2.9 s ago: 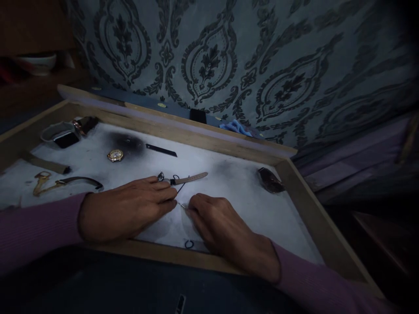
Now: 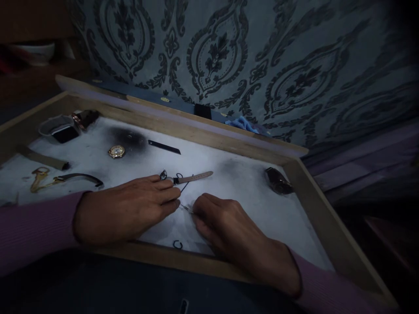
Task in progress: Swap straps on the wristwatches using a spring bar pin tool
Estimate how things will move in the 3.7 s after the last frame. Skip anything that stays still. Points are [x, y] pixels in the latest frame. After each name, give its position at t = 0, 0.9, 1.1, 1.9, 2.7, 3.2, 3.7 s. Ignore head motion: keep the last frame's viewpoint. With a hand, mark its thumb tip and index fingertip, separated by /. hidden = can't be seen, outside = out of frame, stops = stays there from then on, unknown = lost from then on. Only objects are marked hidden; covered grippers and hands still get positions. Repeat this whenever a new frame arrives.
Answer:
right hand: [197, 215]/[198, 223] [198, 218]/[191, 226] [198, 218]/[193, 228] [196, 220]/[191, 228] [197, 216]/[192, 222] [196, 213]/[188, 220] [196, 212]/[186, 217]

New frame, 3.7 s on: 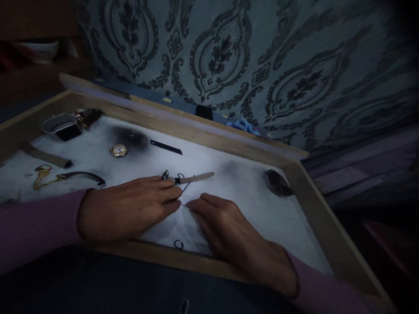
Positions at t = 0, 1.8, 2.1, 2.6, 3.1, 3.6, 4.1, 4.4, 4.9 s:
thin metal spring bar tool: [187, 207] [186, 205] [186, 204] [186, 203] [184, 204] [185, 203] [184, 206] [183, 207] [202, 197]
right hand: [198, 212]/[187, 217] [195, 205]/[194, 214] [193, 204]/[192, 212] [194, 204]/[193, 212] [194, 204]/[192, 214] [193, 204]/[192, 213] [194, 207]/[190, 215] [194, 207]/[191, 217] [192, 196]/[197, 202]

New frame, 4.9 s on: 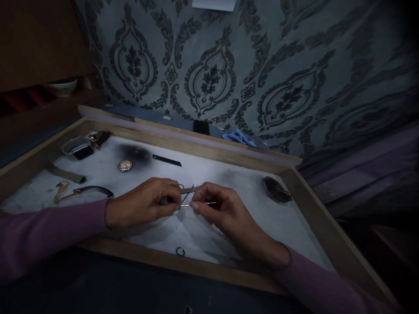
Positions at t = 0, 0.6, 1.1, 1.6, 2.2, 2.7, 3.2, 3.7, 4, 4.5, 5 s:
wristwatch with silver case and black-and-tan strap: [183, 191] [185, 191] [184, 192] [184, 191] [184, 191] [187, 190] [185, 189] [174, 191] [173, 191] [175, 190] [199, 197]
thin metal spring bar tool: [198, 204] [195, 197] [196, 205] [190, 207] [193, 203] [197, 196] [201, 194] [205, 201] [200, 189] [203, 189] [216, 186]
short black watch strap half: hidden hidden hidden hidden hidden hidden [164, 199] [163, 196] [161, 193] [163, 189] [185, 215]
left hand: [180, 206]/[176, 215] [181, 205]/[182, 213] [177, 200]/[184, 208] [177, 201]/[183, 208] [179, 201]/[184, 208] [186, 210]/[184, 218] [181, 188]/[181, 197] [168, 182]/[161, 184] [161, 191]/[163, 189] [170, 189]/[169, 188] [202, 206]/[195, 202]
right hand: [189, 203]/[194, 209] [191, 195]/[189, 203] [190, 204]/[188, 212] [188, 206]/[188, 215] [189, 199]/[194, 210] [192, 188]/[194, 201] [195, 187]/[195, 201] [196, 187]/[200, 203] [196, 186]/[196, 197] [195, 189]/[196, 196] [199, 191]/[200, 195]

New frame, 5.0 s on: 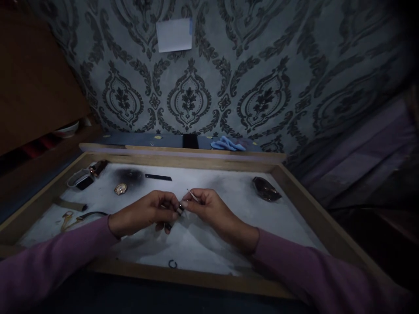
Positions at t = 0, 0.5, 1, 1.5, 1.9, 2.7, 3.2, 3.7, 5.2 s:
wristwatch with silver case and black-and-tan strap: [179, 208] [179, 198] [163, 206] [168, 206] [180, 199] [166, 187] [171, 198] [172, 198] [176, 198]
thin metal spring bar tool: [193, 196] [197, 189] [195, 199] [196, 199] [200, 193] [199, 189] [199, 198] [198, 199] [190, 204]
short black watch strap half: [168, 227] [161, 212] [155, 201] hidden hidden [156, 203] hidden hidden hidden
left hand: [181, 216]/[178, 213] [175, 204]/[178, 205] [151, 197]/[161, 202] [168, 208]/[167, 211] [186, 202]/[180, 207] [174, 191]/[171, 193] [171, 198]/[171, 205] [173, 199]/[172, 205] [184, 198]/[180, 204]
right hand: [177, 203]/[181, 207] [185, 191]/[186, 199] [193, 203]/[191, 205] [196, 204]/[194, 204] [189, 198]/[190, 204] [197, 184]/[196, 195] [197, 189]/[199, 202] [195, 195]/[200, 208] [186, 196]/[193, 212]

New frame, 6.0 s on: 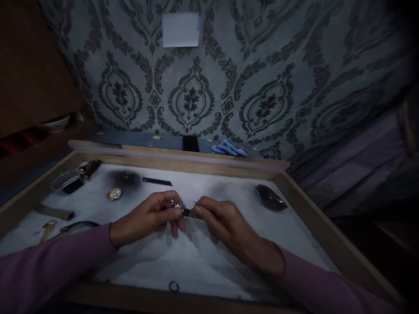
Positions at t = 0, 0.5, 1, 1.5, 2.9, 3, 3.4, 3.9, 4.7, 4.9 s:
wristwatch with silver case and black-and-tan strap: [179, 209] [179, 209] [179, 207] [178, 208] [179, 209] [179, 209] [179, 210] [177, 210] [177, 197] [176, 196]
thin metal spring bar tool: [193, 217] [191, 218] [190, 216] [189, 215] [189, 216] [189, 216] [189, 217] [188, 217] [185, 207] [194, 199]
left hand: [188, 209]/[182, 215] [187, 212]/[184, 218] [186, 209]/[183, 216] [185, 210]/[183, 217] [185, 212]/[184, 220] [185, 212]/[184, 220] [185, 214]/[185, 222] [186, 212]/[183, 219] [185, 202]/[181, 204] [183, 202]/[180, 203]
right hand: [193, 207]/[199, 224] [190, 216]/[195, 231] [189, 217]/[190, 232] [188, 216]/[189, 233] [187, 218]/[189, 236] [187, 218]/[189, 236] [187, 220]/[191, 235] [187, 219]/[190, 234] [187, 207]/[193, 227] [195, 199]/[197, 215]

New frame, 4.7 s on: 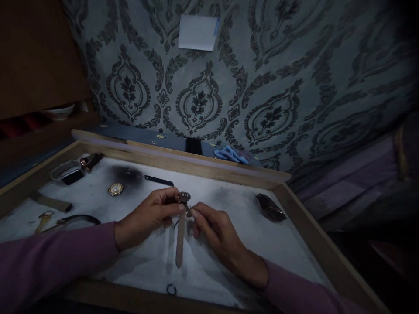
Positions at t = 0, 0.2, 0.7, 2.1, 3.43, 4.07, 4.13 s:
wristwatch with silver case and black-and-tan strap: [183, 198] [181, 197] [191, 211] [191, 214] [191, 207] [197, 207] [197, 207]
thin metal spring bar tool: [190, 209] [200, 202] [199, 210] [197, 211] [196, 224] hidden hidden
short black watch strap half: hidden hidden hidden [179, 219] [165, 204] [160, 210] [160, 210]
left hand: [191, 205]/[185, 206] [189, 204]/[184, 205] [189, 217]/[187, 226] [186, 216]/[180, 229] [173, 221]/[178, 221] [169, 191]/[167, 197] [165, 195]/[162, 198]
right hand: [192, 209]/[196, 231] [201, 202]/[201, 219] [191, 212]/[187, 213] [191, 211]/[197, 228] [192, 203]/[191, 230] [195, 202]/[194, 217] [196, 202]/[195, 219]

